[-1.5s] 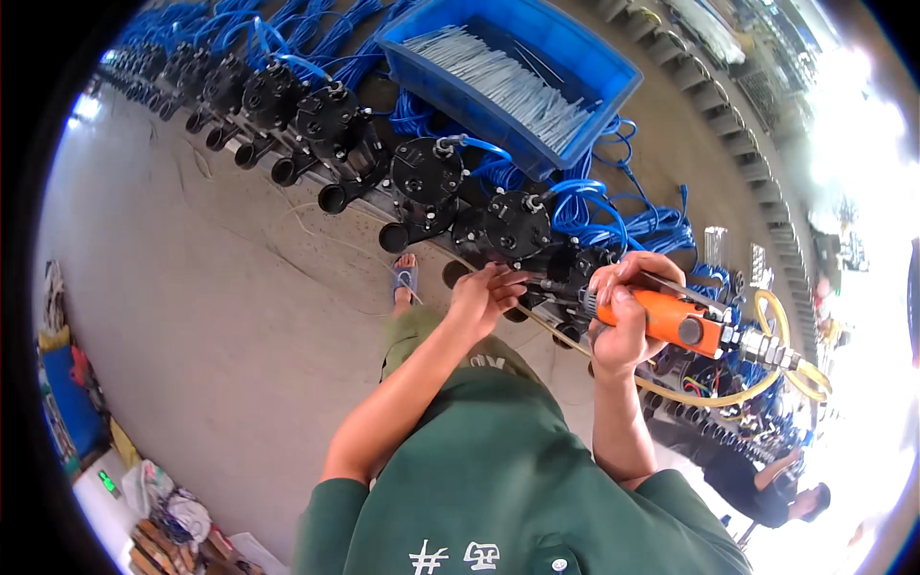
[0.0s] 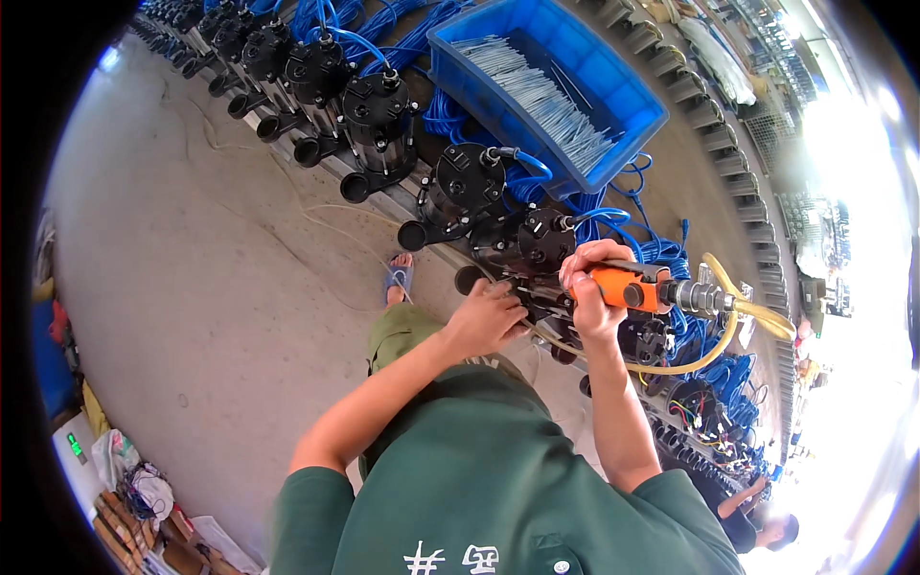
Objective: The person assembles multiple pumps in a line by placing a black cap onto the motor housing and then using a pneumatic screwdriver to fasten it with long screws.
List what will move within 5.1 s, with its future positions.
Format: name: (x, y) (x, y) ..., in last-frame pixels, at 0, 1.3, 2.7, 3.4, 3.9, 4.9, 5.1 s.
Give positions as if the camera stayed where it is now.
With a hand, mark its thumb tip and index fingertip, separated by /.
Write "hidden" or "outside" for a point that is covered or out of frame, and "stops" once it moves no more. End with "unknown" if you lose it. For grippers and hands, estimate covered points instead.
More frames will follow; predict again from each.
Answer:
orange pneumatic screwdriver: (630, 289) (672, 266) (622, 309) (702, 396) (719, 387) (721, 336) (754, 337)
left hand: (527, 328)/(518, 316) (503, 272)/(476, 231) (517, 288)/(517, 283) (634, 248)/(635, 245) (567, 276)/(566, 281) (595, 209)/(594, 213) (556, 254)/(561, 252)
right hand: (576, 275)/(590, 253) (622, 233)/(634, 211) (597, 301)/(603, 284) (686, 356)/(693, 349) (686, 351)/(708, 352) (694, 302)/(708, 302) (723, 309)/(740, 314)

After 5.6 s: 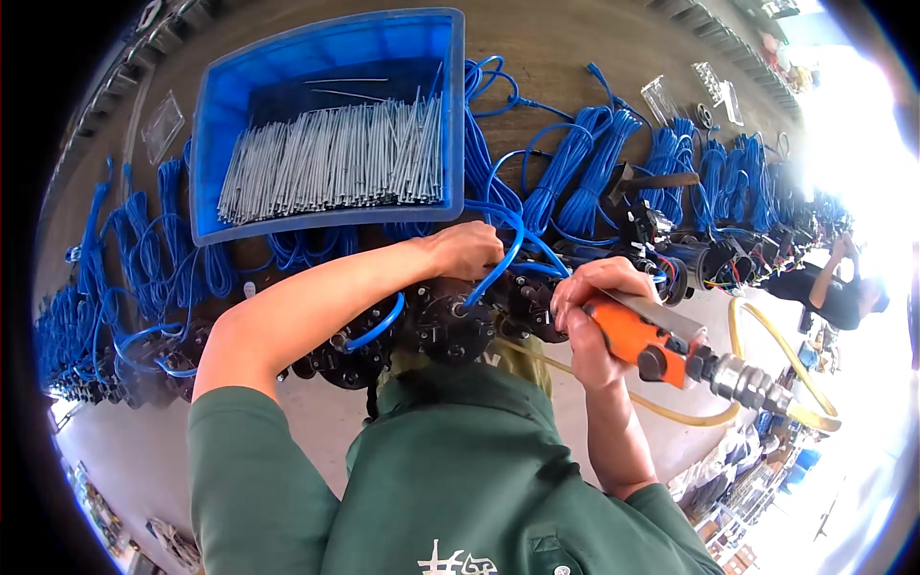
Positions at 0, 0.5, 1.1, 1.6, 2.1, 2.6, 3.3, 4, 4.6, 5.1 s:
orange pneumatic screwdriver: (641, 339) (595, 305) (580, 244) (606, 253) (594, 263) (602, 271) (588, 252) (599, 273) (600, 267) (601, 253)
left hand: (492, 272)/(485, 268) (491, 270)/(485, 263) (435, 262)/(419, 264) (501, 301)/(497, 277) (487, 264)/(496, 249) (486, 273)/(492, 254) (477, 273)/(483, 251) (480, 274)/(488, 254) stops
right hand: (567, 310)/(587, 276) (538, 279)/(542, 254) (519, 269)/(511, 242) (550, 254)/(542, 222) (541, 265)/(534, 233) (546, 276)/(543, 244) (535, 265)/(521, 230) (544, 279)/(536, 250) (544, 275)/(534, 245) (549, 261)/(542, 228)

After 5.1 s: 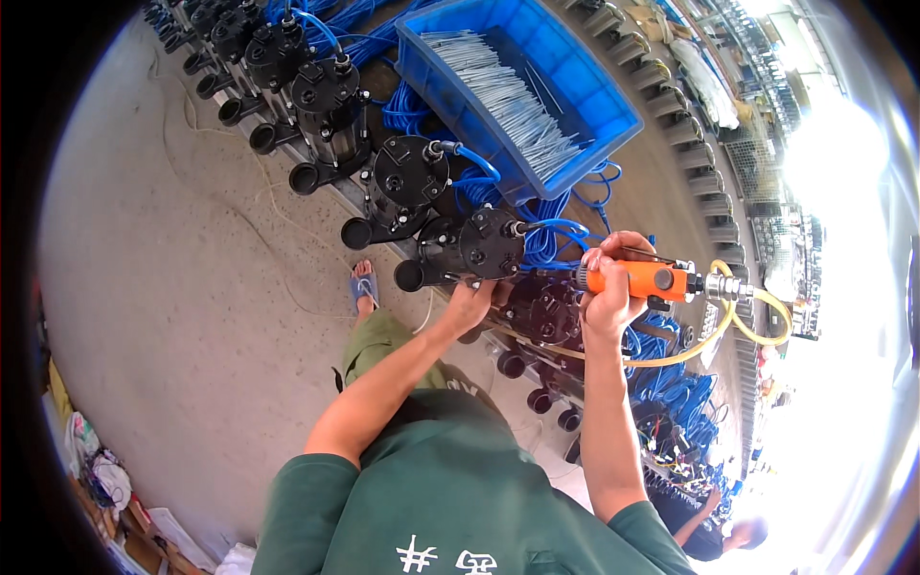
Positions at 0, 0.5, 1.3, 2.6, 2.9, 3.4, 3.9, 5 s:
orange pneumatic screwdriver: (644, 279) (639, 291) (630, 267) (666, 388) (668, 412) (658, 396) (648, 386) (659, 383)
left hand: (498, 273)/(513, 268) (500, 273)/(514, 269) (488, 272)/(502, 265) (464, 322)/(457, 323) (504, 324)/(514, 330) (503, 325)/(511, 324) (503, 324)/(511, 321) (516, 327)/(487, 269)
right hand: (609, 260)/(623, 237) (604, 270)/(619, 246) (590, 251)/(601, 234) (614, 361)/(642, 328) (633, 390)/(660, 361) (621, 376)/(645, 346) (612, 364)/(635, 335) (610, 356)/(634, 329)

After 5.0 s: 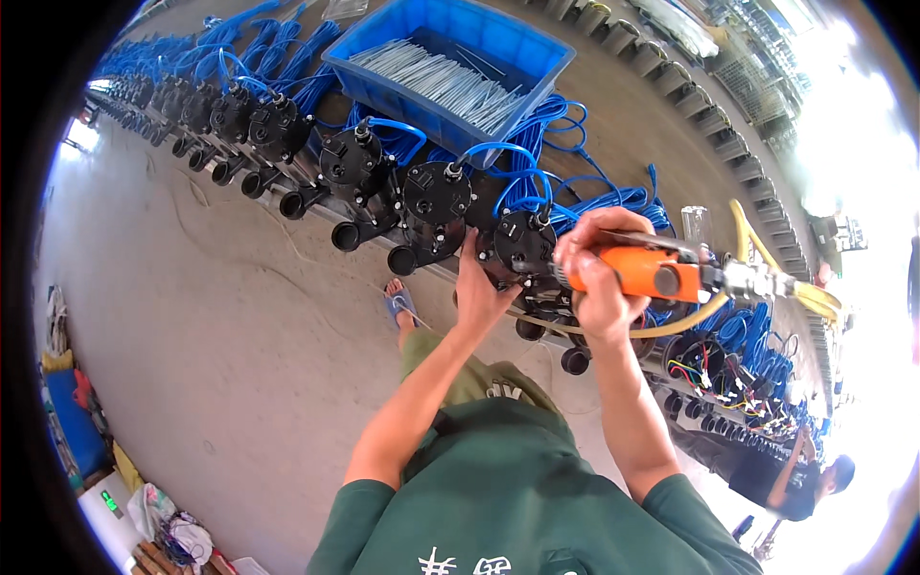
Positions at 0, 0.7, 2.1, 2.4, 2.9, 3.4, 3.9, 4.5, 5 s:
orange pneumatic screwdriver: (647, 273) (608, 182) (637, 194) (596, 188) (692, 312) (672, 303) (659, 294) (723, 379) (733, 358)
left hand: (519, 284)/(471, 234) (529, 291)/(494, 230) (507, 281)/(487, 242) (512, 275)/(482, 247) (512, 298)/(499, 281) (523, 296)/(522, 289) (523, 300)/(523, 292) (573, 251)/(577, 255) (572, 274)/(574, 285)
right hand: (575, 257)/(588, 217) (554, 177)/(563, 143) (605, 197)/(616, 183) (567, 193)/(575, 180) (661, 296)/(669, 276) (624, 289)/(637, 268) (619, 287)/(626, 255) (695, 343)/(708, 334) (703, 328)/(718, 328)

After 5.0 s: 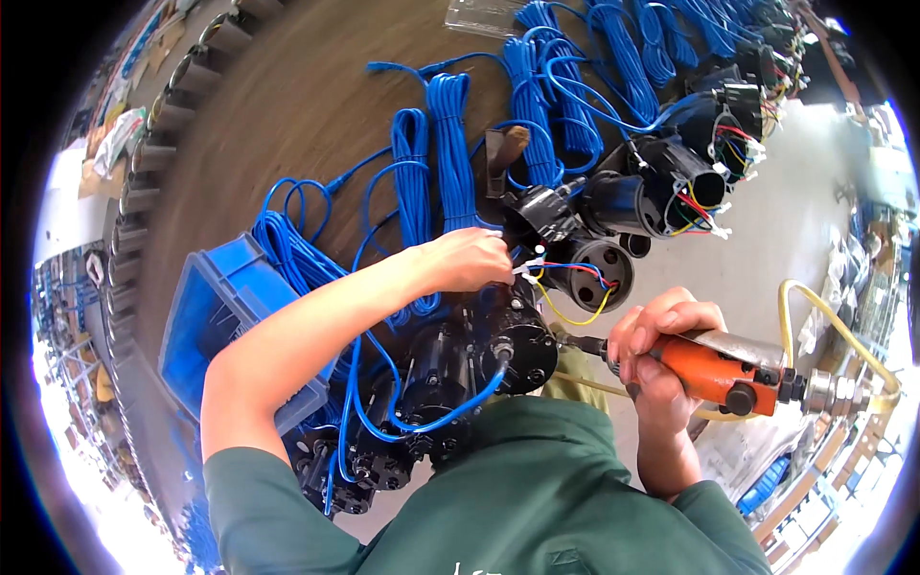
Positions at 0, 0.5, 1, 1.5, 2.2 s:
orange pneumatic screwdriver: (716, 372) (621, 369) (613, 322) (603, 324) (605, 422)
left hand: (486, 277)/(499, 278) (495, 277)/(497, 275) (497, 271)/(497, 270) (503, 271)/(505, 270) (466, 308)/(467, 303)
right hand: (641, 358)/(666, 322) (538, 338)/(553, 318) (545, 314)/(542, 269) (535, 311)/(536, 277) (508, 386)/(503, 351)

